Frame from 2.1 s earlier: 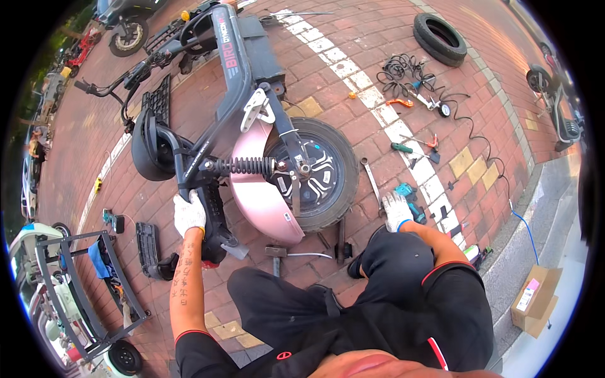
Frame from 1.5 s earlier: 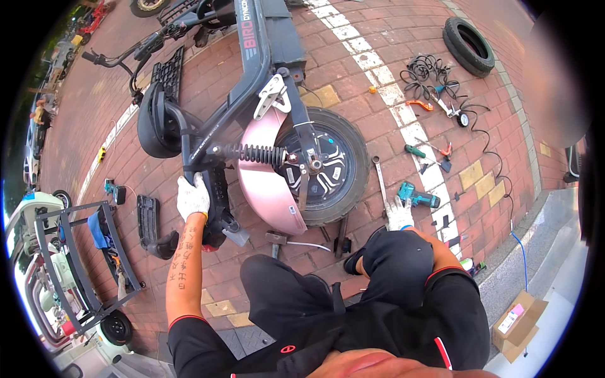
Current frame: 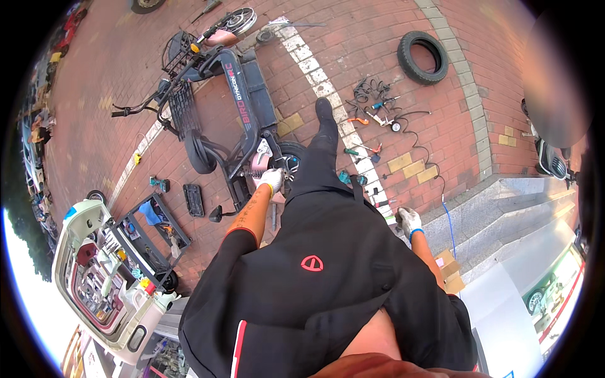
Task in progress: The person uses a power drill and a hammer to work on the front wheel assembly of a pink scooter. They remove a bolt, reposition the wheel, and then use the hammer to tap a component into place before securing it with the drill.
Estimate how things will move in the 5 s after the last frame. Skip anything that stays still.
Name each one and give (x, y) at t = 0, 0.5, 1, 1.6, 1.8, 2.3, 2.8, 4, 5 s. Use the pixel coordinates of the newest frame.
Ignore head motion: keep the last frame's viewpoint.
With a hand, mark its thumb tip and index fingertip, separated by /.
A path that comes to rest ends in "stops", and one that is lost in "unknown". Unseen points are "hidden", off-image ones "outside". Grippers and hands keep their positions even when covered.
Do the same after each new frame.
grey cordless impact wrench: (210, 6) (210, 6) (210, 6) (210, 6) (210, 6) (210, 6) (216, 3) outside outside
long black socket: (196, 18) (196, 18) (196, 18) (196, 18) (196, 18) (196, 18) (196, 18) (196, 7) (318, 50)
left hand: (280, 168)/(281, 173) (269, 91)/(274, 93) (271, 65)/(274, 71) (283, 31)/(288, 32) outside outside outside outside outside
right hand: (399, 208)/(397, 208) (419, 126)/(416, 130) (402, 8)/(401, 13) outside outside outside outside/(212, 7) outside outside

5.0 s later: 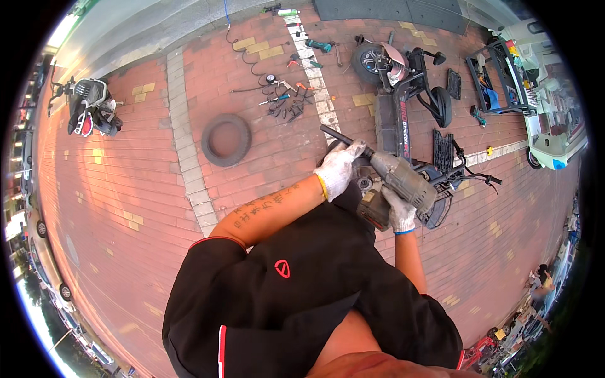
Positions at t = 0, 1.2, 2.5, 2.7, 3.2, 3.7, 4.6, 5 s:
grey cordless impact wrench: (397, 184) (427, 52) outside outside outside (369, 20) (370, 48) (367, 45)
long black socket: (337, 136) (379, 76) (399, 29) (391, 20) (373, 35) (369, 60) (367, 84) (366, 80)
left hand: (360, 140)/(362, 143) (409, 22)/(410, 30) (416, 8)/(412, 8) (406, 3)/(400, 1) (389, 14)/(383, 13) (382, 42)/(374, 43) (377, 71)/(374, 71) (372, 68)/(366, 69)
right hand: (381, 189)/(397, 171) (413, 53)/(421, 55) outside/(395, 2) outside outside (374, 17)/(373, 21) (378, 43)/(373, 46) (374, 41)/(370, 45)

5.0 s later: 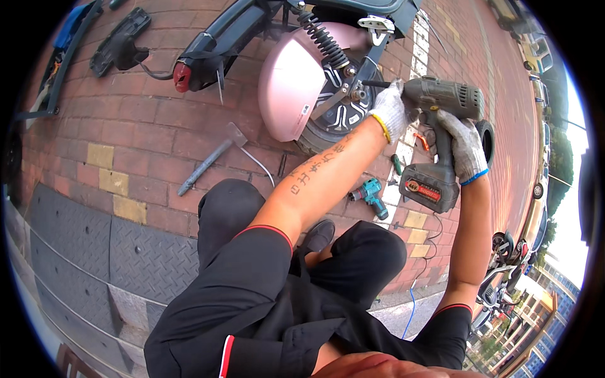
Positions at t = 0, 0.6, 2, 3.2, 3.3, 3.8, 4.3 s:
grey cordless impact wrench: (439, 118) (437, 89) (452, 141) (449, 142) (445, 148) (408, 198) (400, 226)
long black socket: (376, 83) (369, 80) (395, 82) (394, 96) (395, 99) (399, 141) (391, 173)
left hand: (393, 81)/(415, 86) (383, 65)/(405, 74) (379, 80)/(378, 76) (366, 86)/(379, 78) (356, 84)/(370, 77) (371, 78)/(375, 76) (337, 183)/(335, 179)
right hand: (442, 112)/(435, 114) (429, 91)/(426, 89) (427, 98)/(429, 97) (442, 130)/(435, 124) (442, 143)/(433, 136) (409, 199)/(403, 184) (395, 228)/(394, 216)

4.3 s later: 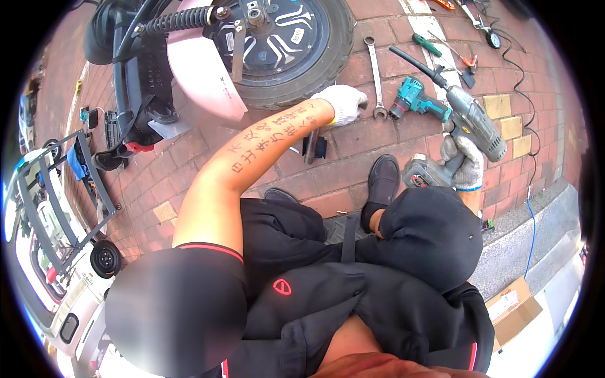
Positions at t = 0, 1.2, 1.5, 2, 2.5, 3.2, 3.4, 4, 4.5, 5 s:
grey cordless impact wrench: (468, 132) outside (368, 23) (336, 26) (312, 43) (292, 15) (314, 19) (301, 29) outside outside
long black socket: (414, 62) (252, 4) (244, 16) (229, 37) (237, 52) hidden hidden hidden hidden (221, 15)
left hand: (360, 112)/(359, 108) (258, 44)/(257, 34) (247, 64)/(249, 47) (266, 44)/(255, 21) (267, 50)/(252, 21) outside outside outside outside (233, 24)/(220, 10)
right hand: (461, 139)/(455, 119) (327, 9)/(338, 16) (339, 42)/(338, 34) (318, 57)/(311, 36) (292, 73)/(287, 59) (176, 25)/(226, 34) (154, 14)/(173, 6) (144, 10)/outside outside outside

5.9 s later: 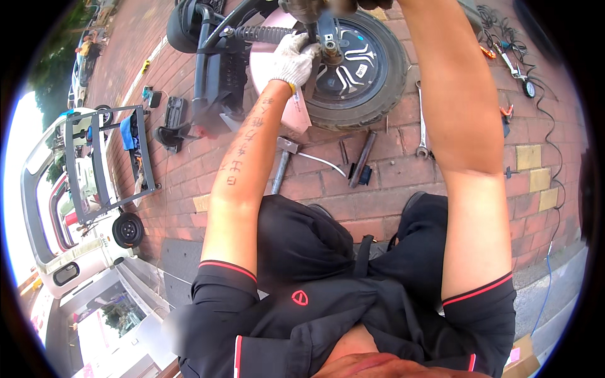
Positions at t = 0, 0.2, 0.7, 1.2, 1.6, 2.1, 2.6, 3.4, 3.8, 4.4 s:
grey cordless impact wrench: (312, 8) (312, 11) (297, 12) (278, 5) outside outside outside (369, 29) (382, 37) (352, 9)
long black socket: (312, 33) (312, 35) (305, 33) (304, 39) (316, 36) (301, 34) (299, 42) (304, 40) stops
left hand: (316, 47)/(316, 42) (314, 47)/(314, 42) (313, 46)/(313, 43) (309, 50)/(310, 47) (330, 50)/(322, 41) (312, 50)/(309, 40) (321, 56)/(324, 46) stops
right hand: (310, 20)/(320, 14) (312, 18)/(322, 11) (307, 18)/(317, 10) (312, 8)/(324, 2) (341, 11)/(342, 0) (338, 16)/(354, 13) (371, 12)/(370, 11) (288, 26)/(303, 25) (331, 25)/(340, 25) (329, 19)/(343, 20)

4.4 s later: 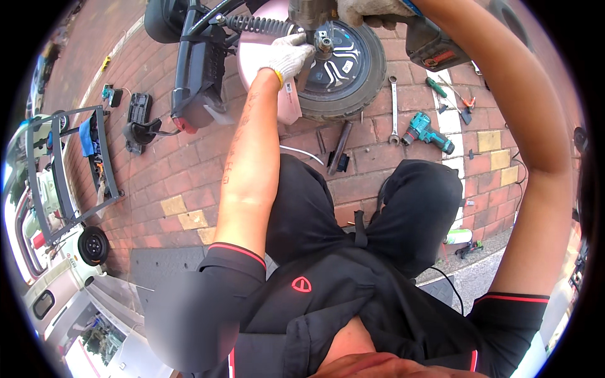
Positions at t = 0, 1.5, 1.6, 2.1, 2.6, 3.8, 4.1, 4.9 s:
grey cordless impact wrench: (378, 19) (447, 52) (451, 60) (442, 132) (429, 164) (426, 158) stops
long black socket: (310, 38) (336, 52) (338, 63) (338, 66) (336, 77) (350, 151) (369, 158) hidden
left hand: (311, 50)/(310, 41) (313, 53)/(309, 47) (312, 50)/(308, 46) (331, 71)/(327, 68) (334, 78)/(330, 72) (348, 158)/(347, 146) (365, 170)/(366, 156) (379, 169)/(376, 161)
right hand: (356, 23)/(366, 26) (419, 43)/(410, 38) (431, 61)/(424, 55) (436, 127)/(438, 112) (429, 173)/(432, 150) (319, 93)/(312, 91) (351, 119)/(345, 121) (363, 157)/(365, 150)

